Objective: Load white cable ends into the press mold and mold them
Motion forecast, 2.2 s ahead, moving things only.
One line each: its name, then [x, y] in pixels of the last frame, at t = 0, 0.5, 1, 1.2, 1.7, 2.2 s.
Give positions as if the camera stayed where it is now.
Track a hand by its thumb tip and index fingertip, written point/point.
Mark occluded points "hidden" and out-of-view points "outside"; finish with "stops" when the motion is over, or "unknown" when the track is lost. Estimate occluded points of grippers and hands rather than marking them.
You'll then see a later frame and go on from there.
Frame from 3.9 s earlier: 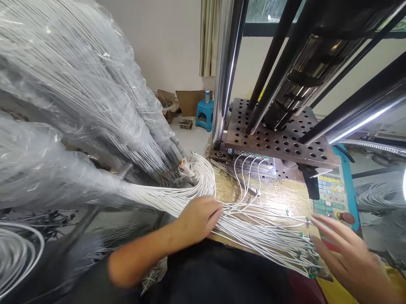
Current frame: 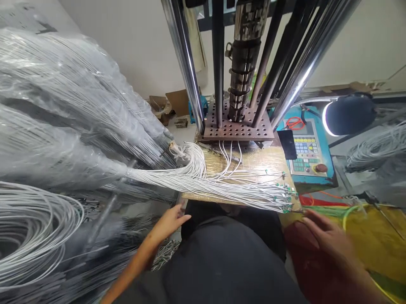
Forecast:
slim metal rod tool: [221, 155] [230, 157] [262, 159] [267, 158] stops
bunch of white cables with green ends: [244, 188] [244, 188] [254, 191] [253, 192] [255, 191] [255, 188]
left hand: [192, 212]/[189, 201] [241, 180]/[241, 180] [246, 184]/[248, 185] [247, 191]/[250, 185] [247, 191]/[247, 191] [249, 186]/[246, 189]

